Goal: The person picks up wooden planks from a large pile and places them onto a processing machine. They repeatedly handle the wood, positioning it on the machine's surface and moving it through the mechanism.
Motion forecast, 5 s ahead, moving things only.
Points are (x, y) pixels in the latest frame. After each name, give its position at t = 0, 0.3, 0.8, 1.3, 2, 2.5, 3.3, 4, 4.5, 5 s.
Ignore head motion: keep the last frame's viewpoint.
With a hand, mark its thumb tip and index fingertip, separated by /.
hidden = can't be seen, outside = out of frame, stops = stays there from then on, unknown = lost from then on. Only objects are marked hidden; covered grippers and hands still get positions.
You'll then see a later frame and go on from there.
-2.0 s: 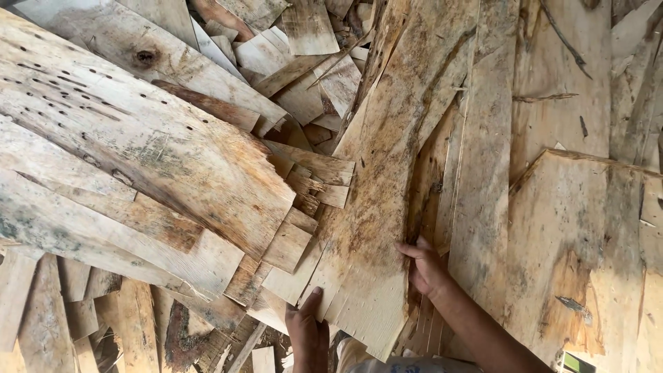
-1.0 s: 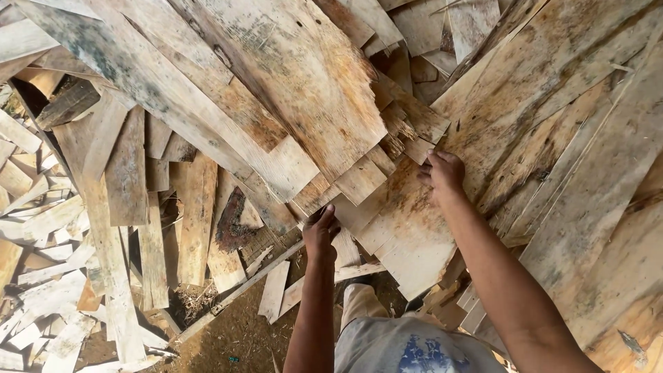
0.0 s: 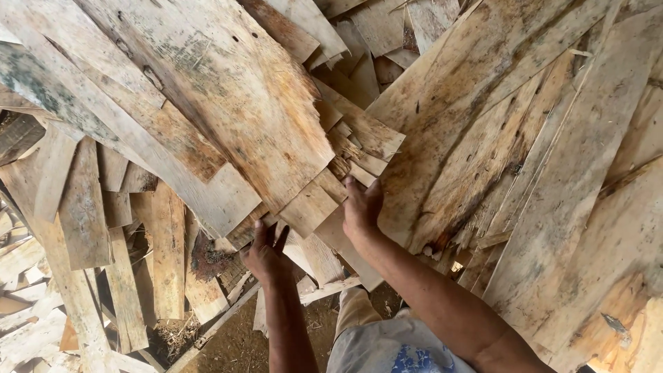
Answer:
brown-stained veneer sheet with curved notch: (445, 124) (445, 124) (445, 124) (458, 131) (609, 153) outside outside outside outside outside
stack of pale veneer sheets: (212, 104) (188, 86) (154, 98) (170, 88) (236, 91) stops
left hand: (260, 223)/(268, 221) (254, 227)/(248, 224) (267, 221)/(272, 215) (278, 225)/(282, 219) (477, 271)/(475, 252) (512, 261)/(510, 258) (587, 316)/(579, 302) (610, 331)/(640, 296) (589, 303)/(603, 258) (516, 272)/(514, 250)
right hand: (350, 181)/(377, 179) (331, 203)/(331, 202) (338, 124)/(313, 111) (426, 164)/(433, 169) (532, 181)/(531, 163) outside outside (593, 359)/(643, 342) outside/(656, 350) outside/(599, 348)

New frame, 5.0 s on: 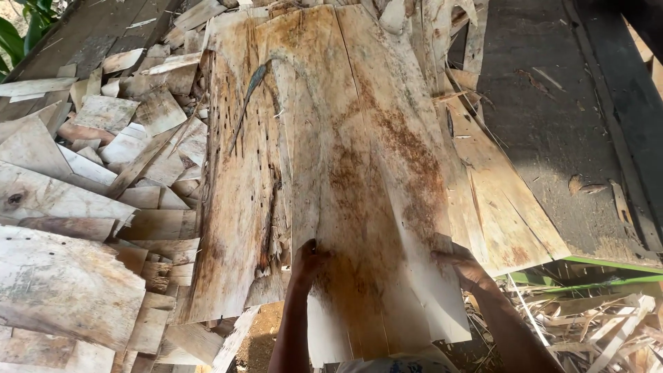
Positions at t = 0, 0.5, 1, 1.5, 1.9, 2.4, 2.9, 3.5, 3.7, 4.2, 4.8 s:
brown-stained veneer sheet with curved notch: (378, 181) (405, 186) (429, 172) (437, 188) (446, 192) (462, 195) (481, 179) (494, 177) (492, 183) (504, 181) (550, 185)
left hand: (332, 252)/(326, 240) (359, 261)/(356, 247) (401, 257)/(383, 240) (412, 280)/(398, 270) (405, 279)/(389, 266) (417, 282)/(406, 267) (459, 271)/(447, 267) (476, 270)/(459, 260) (478, 265)/(456, 245) (475, 260)/(448, 243) (529, 263)/(516, 260)
right hand: (450, 261)/(436, 252) (462, 254)/(466, 249) (509, 258)/(498, 254) (512, 269)/(497, 265) (530, 280)/(514, 269) (540, 274)/(535, 267) (567, 253)/(561, 247) (573, 256)/(562, 246) (572, 263)/(559, 257) (574, 261)/(570, 264) (653, 274)/(648, 275)

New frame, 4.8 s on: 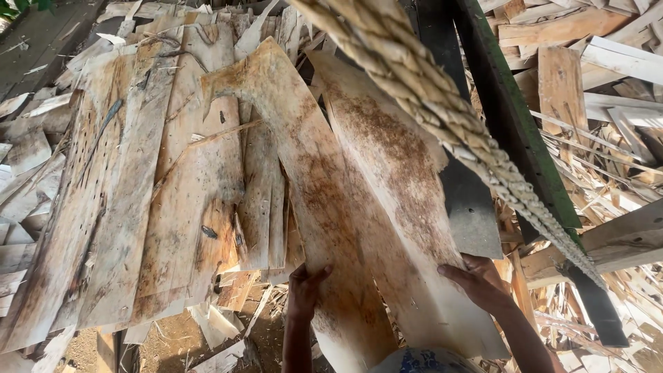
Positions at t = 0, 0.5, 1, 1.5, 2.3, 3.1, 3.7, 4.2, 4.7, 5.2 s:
brown-stained veneer sheet with curved notch: (357, 192) (364, 174) (363, 179) (368, 171) (363, 152) (386, 191) (379, 193) (414, 182) (444, 175) (456, 185)
left hand: (328, 268)/(328, 265) (328, 246)/(326, 242) (344, 219)/(332, 198) (368, 207)/(357, 189) (357, 196)/(360, 169) (368, 189)/(367, 168) (358, 137)/(371, 154) (394, 164)/(379, 157) (408, 261)/(380, 243) (428, 274)/(423, 271)
right hand: (442, 271)/(447, 272) (454, 259)/(460, 272) (449, 248)/(443, 245) (428, 245)/(429, 247) (419, 265)/(422, 269) (436, 283)/(433, 287) (418, 288)/(413, 273) (485, 296)/(468, 295) (511, 288)/(508, 296) (556, 283)/(562, 262)

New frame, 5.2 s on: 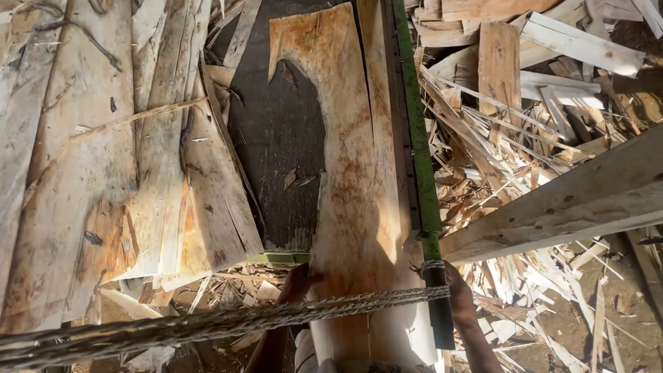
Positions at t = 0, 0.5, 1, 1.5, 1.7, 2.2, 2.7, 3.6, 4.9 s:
brown-stained veneer sheet with curved notch: (357, 186) (359, 176) (354, 164) (348, 144) (351, 143) (346, 143) (337, 160) (334, 186) (299, 210)
green cutter blade lever with black handle: (414, 130) (401, 125) (391, 124) (392, 126) (394, 133) (406, 136) (407, 131) (423, 139) (424, 149)
left hand: (323, 276)/(322, 272) (334, 261)/(325, 245) (334, 249)/(331, 245) (332, 202)/(331, 206) (335, 194)/(329, 195) (325, 201)/(317, 199) (379, 271)/(351, 235) (298, 227)/(302, 211) (286, 216)/(288, 215)
right hand: (437, 283)/(448, 262) (424, 303)/(434, 264) (418, 289)/(425, 253) (426, 269)/(428, 253) (420, 289)/(432, 253) (416, 293)/(432, 261) (416, 290)/(436, 260) (432, 311)/(445, 275) (457, 315)/(443, 291)

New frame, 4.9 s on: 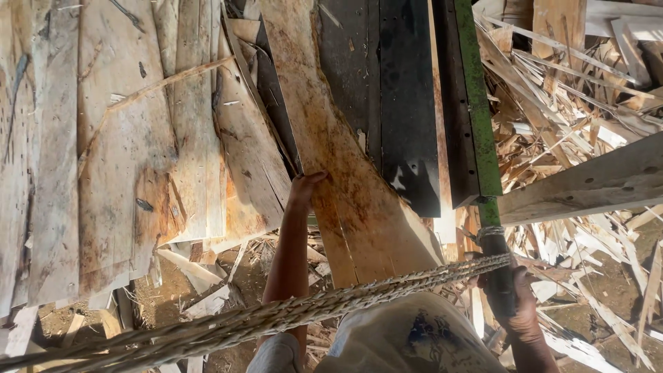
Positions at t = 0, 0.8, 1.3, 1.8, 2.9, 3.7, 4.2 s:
brown-stained veneer sheet with curved notch: (337, 166) (255, 142) (211, 171) (126, 192) (217, 91) (361, 117) (376, 130)
green cutter blade lever with black handle: (473, 98) (446, 87) stops
left hand: (324, 172)/(325, 171) (181, 314)/(180, 312) unknown
right hand: (505, 266)/(489, 244) (326, 205)/(344, 166) (270, 113)/(256, 69) (235, 116)/(235, 110) (378, 206)/(389, 187) (440, 249)/(435, 253) (478, 285)/(479, 269)

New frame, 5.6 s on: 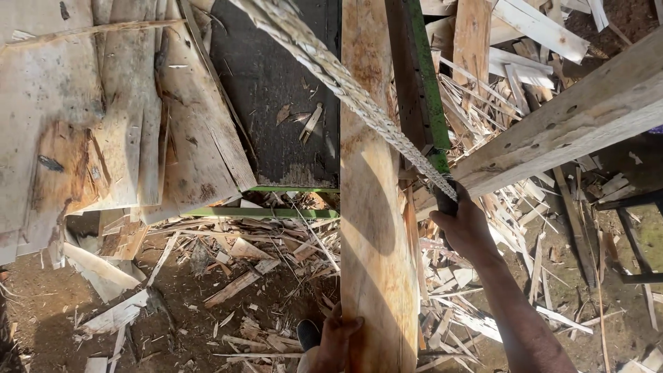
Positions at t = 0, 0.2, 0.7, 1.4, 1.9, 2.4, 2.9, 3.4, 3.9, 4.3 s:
brown-stained veneer sheet with curved notch: (368, 166) (377, 179) (376, 177) (374, 162) (361, 138) (359, 131) (346, 71) (347, 52) (332, 66) (344, 59)
green cutter blade lever with black handle: (423, 73) (423, 75) (444, 70) (443, 69) (463, 68) (463, 68) (463, 68) (435, 14) (444, 19) (442, 22)
left hand: (361, 320)/(356, 303) (368, 324)/(360, 307) (364, 328)/(358, 306) (359, 288)/(355, 276) (330, 228)/(328, 213) (329, 231)/(327, 211) (330, 194)/(317, 165) (325, 156)/(322, 123) (308, 162)/(301, 133) (320, 152)/(316, 117)
right hand: (434, 214)/(445, 187) (430, 216)/(444, 189) (449, 203)/(463, 172) (440, 199)/(452, 191) (466, 233)/(447, 214) (442, 260)/(439, 253) (444, 203)/(455, 189) (434, 204)/(446, 182) (439, 201)/(446, 173) (438, 200)/(446, 175)

